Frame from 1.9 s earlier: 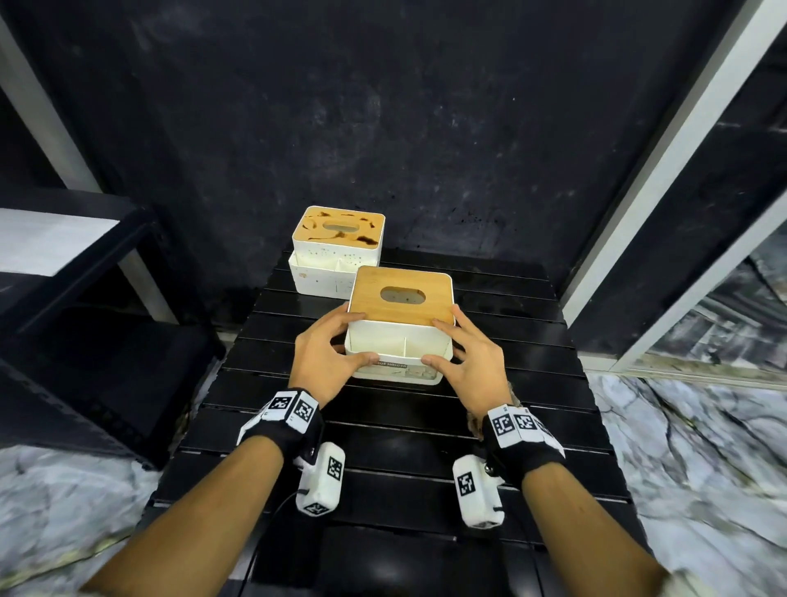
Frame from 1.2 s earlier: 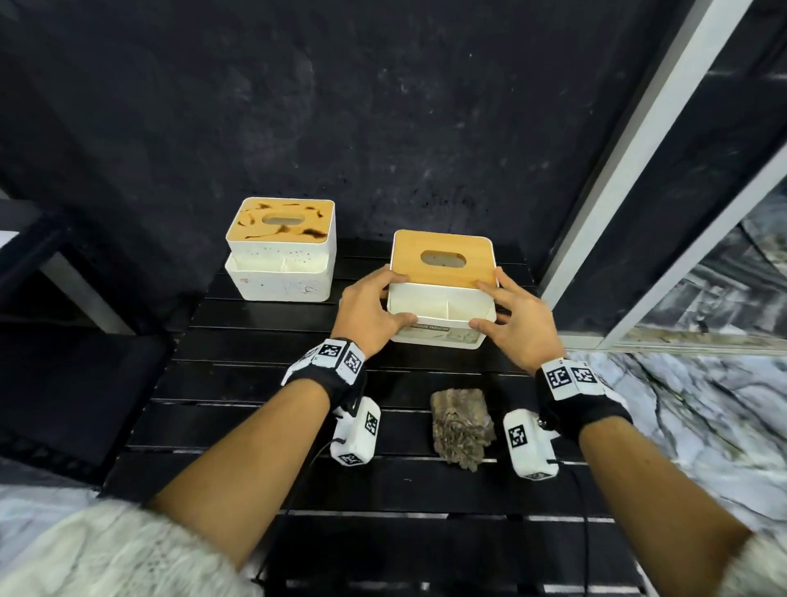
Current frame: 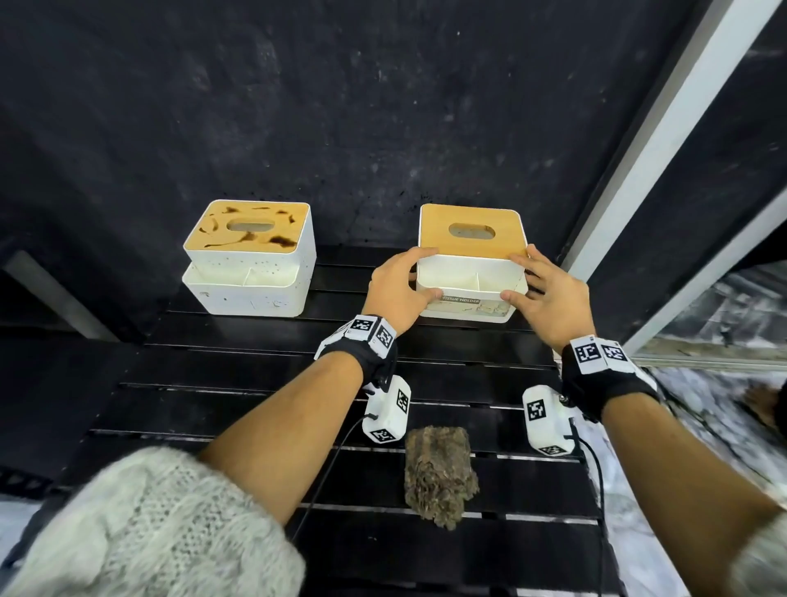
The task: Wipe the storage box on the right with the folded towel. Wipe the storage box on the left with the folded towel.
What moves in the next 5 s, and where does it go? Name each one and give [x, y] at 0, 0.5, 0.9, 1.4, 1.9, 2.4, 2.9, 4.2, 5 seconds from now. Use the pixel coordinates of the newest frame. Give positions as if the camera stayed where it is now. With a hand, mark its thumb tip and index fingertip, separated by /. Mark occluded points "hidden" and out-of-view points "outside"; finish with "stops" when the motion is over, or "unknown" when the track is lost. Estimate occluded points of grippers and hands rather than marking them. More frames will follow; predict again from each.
speckled white storage box with wooden lid: [251, 256] [251, 256] [251, 256] [251, 256] [250, 263] [267, 299] [299, 371] [316, 423] [315, 419]
folded brown towel: [440, 474] [440, 474] [440, 474] [440, 474] [440, 474] [440, 474] [440, 474] [447, 414] [351, 361]
left hand: [441, 293]/[434, 251] [408, 270]/[400, 233] [298, 245]/[297, 213] [212, 272]/[196, 231] [216, 289]/[192, 244] [227, 333]/[201, 276] [256, 414]/[230, 342] [249, 372]/[232, 330] [288, 366]/[259, 323]
right hand: [502, 297]/[509, 257] [483, 278]/[489, 250] [385, 254]/[388, 229] [268, 285]/[289, 231] [268, 294]/[281, 244] [292, 340]/[313, 278] [328, 432]/[358, 354] [448, 403]/[448, 363] [362, 378]/[358, 313]

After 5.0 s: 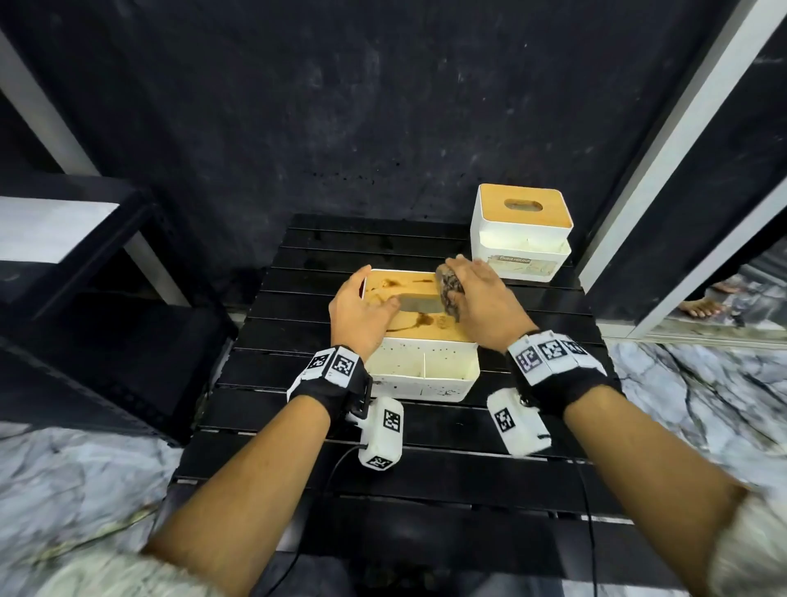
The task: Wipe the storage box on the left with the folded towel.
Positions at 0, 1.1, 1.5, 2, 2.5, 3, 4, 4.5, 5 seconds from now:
folded brown towel: [449, 289] [446, 297] [448, 320] [445, 294] [448, 286] [467, 314] [424, 288] [441, 330] [442, 335]
left hand: [394, 297]/[367, 267] [393, 298]/[367, 271] [394, 299]/[369, 271] [398, 299]/[370, 271] [393, 301]/[369, 272] [389, 288]/[356, 261] [408, 307]/[371, 270] [404, 306]/[372, 274] [411, 304]/[375, 274]
right hand: [455, 303]/[450, 257] [450, 301]/[447, 269] [454, 328]/[448, 291] [450, 302]/[447, 266] [450, 294]/[445, 262] [461, 317]/[472, 288] [432, 292]/[426, 261] [441, 336]/[436, 296] [442, 339]/[439, 298]

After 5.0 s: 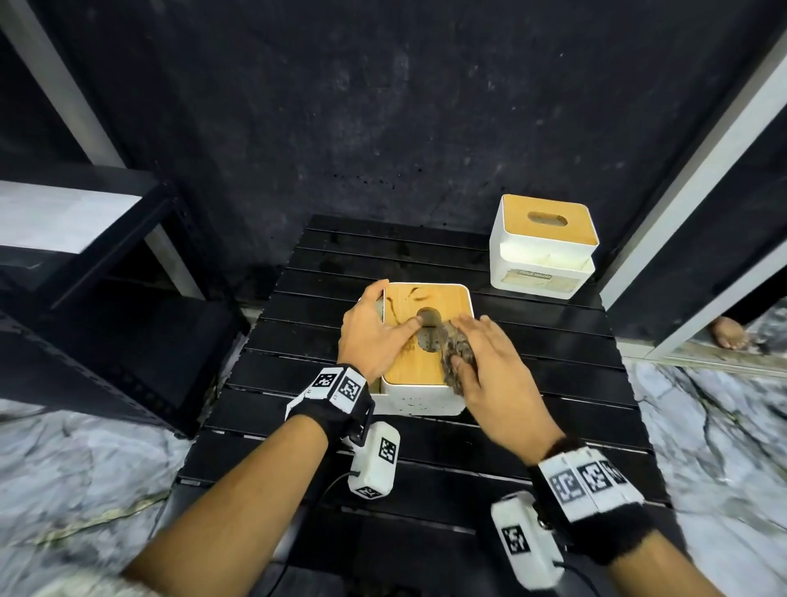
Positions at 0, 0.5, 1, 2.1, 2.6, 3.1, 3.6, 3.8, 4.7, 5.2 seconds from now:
folded brown towel: [456, 352] [446, 301] [448, 314] [458, 308] [473, 336] [456, 365] [447, 308] [452, 350] [453, 327] [455, 356]
left hand: [426, 316]/[390, 282] [413, 319]/[386, 283] [412, 318]/[387, 284] [415, 323]/[397, 279] [379, 334]/[345, 302] [396, 314]/[365, 287] [399, 314]/[374, 287] [400, 313]/[375, 285] [404, 316]/[382, 291] [403, 317]/[381, 290]
right hand: [456, 356]/[455, 313] [451, 307]/[450, 274] [453, 319]/[449, 285] [453, 311]/[448, 279] [472, 335]/[487, 306] [458, 365]/[454, 321] [452, 315]/[449, 276] [453, 354]/[449, 310] [457, 332]/[456, 294] [457, 361]/[455, 318]

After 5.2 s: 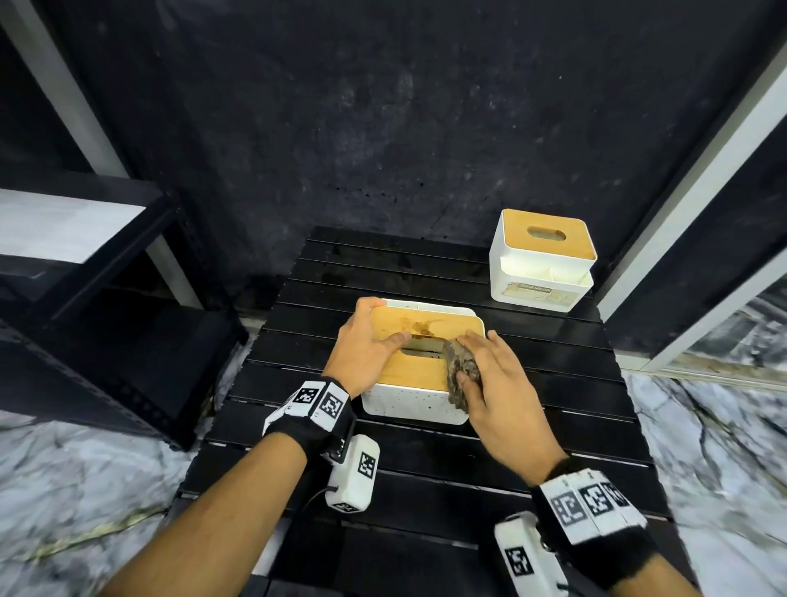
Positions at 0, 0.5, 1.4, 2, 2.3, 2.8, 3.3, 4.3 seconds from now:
folded brown towel: [460, 369] [466, 338] [443, 387] [428, 323] [447, 378] [442, 342] [435, 312] [455, 379]
left hand: [407, 330]/[385, 303] [413, 328]/[395, 296] [404, 324]/[369, 296] [412, 324]/[391, 293] [412, 324]/[392, 295] [412, 323]/[394, 293] [414, 324]/[394, 294] [415, 325]/[398, 298]
right hand: [462, 374]/[459, 332] [464, 344]/[458, 307] [442, 400]/[439, 353] [432, 323]/[425, 282] [452, 379]/[440, 335] [446, 343]/[439, 303] [439, 309]/[435, 278] [456, 378]/[443, 333]

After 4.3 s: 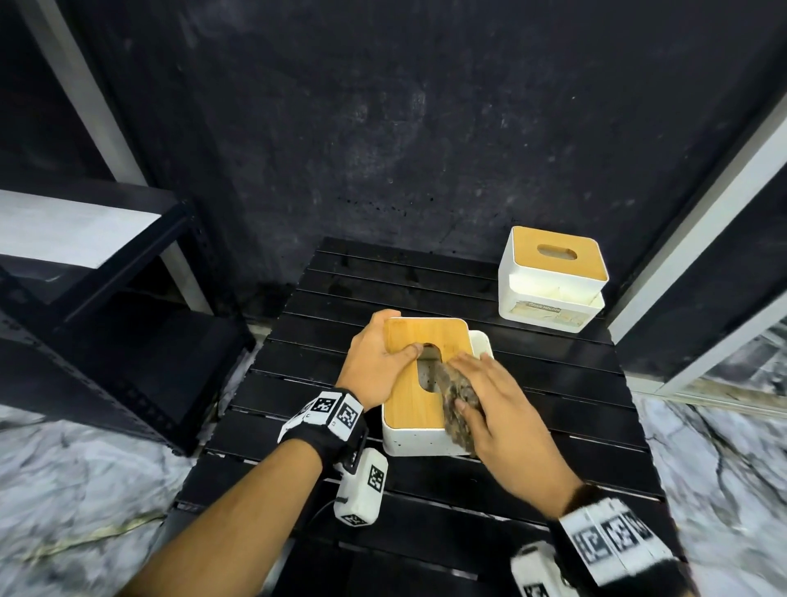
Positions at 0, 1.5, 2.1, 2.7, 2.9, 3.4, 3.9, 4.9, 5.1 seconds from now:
speckled white storage box with wooden lid: [432, 384] [429, 390] [426, 364] [410, 360] stops
folded brown towel: [457, 400] [487, 329] [506, 343] [450, 371] [450, 326] [454, 379] [446, 369] [442, 304] [440, 308]
left hand: [419, 342]/[404, 313] [449, 330]/[411, 302] [417, 296]/[405, 275] [392, 300]/[402, 277] [394, 298]/[404, 276] [395, 298]/[408, 277] [387, 297]/[399, 277] stops
right hand: [459, 399]/[447, 352] [482, 318]/[475, 313] [507, 337]/[498, 309] [448, 370]/[452, 325] [452, 323]/[455, 288] [444, 362]/[442, 334] [437, 361]/[439, 331] [432, 300]/[432, 284] [431, 298]/[433, 281]

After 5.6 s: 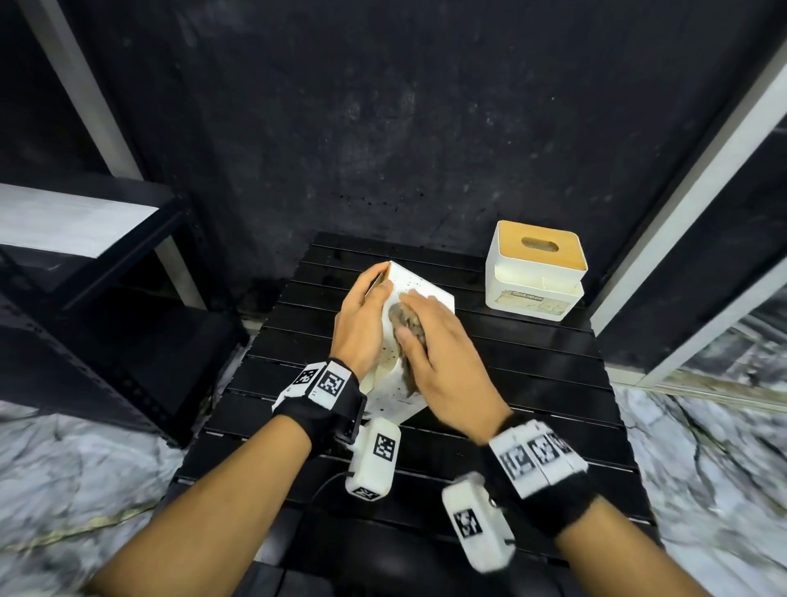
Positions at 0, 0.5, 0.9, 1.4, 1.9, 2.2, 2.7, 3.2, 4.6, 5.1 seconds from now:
speckled white storage box with wooden lid: [401, 342] [401, 340] [405, 344] [408, 343] [405, 340] [410, 345] [413, 346] [408, 345] [410, 352] [411, 324]
folded brown towel: [407, 330] [410, 363] [420, 287] [424, 293] [404, 340] [417, 290] [412, 279] [419, 321] [450, 308] [463, 298]
left hand: [388, 281]/[398, 261] [379, 278]/[392, 263] [381, 276]/[393, 261] [388, 276]/[402, 259] [374, 276]/[398, 261] [376, 276]/[399, 262] [379, 273]/[398, 260] [386, 280]/[405, 261] [397, 284]/[394, 301] [402, 269]/[402, 258]
right hand: [400, 329]/[400, 293] [403, 363]/[401, 316] [414, 277]/[415, 256] [420, 285]/[421, 261] [398, 345]/[392, 300] [411, 284]/[412, 253] [404, 271]/[405, 246] [412, 315]/[409, 275] [444, 287]/[436, 269] [455, 279]/[446, 262]

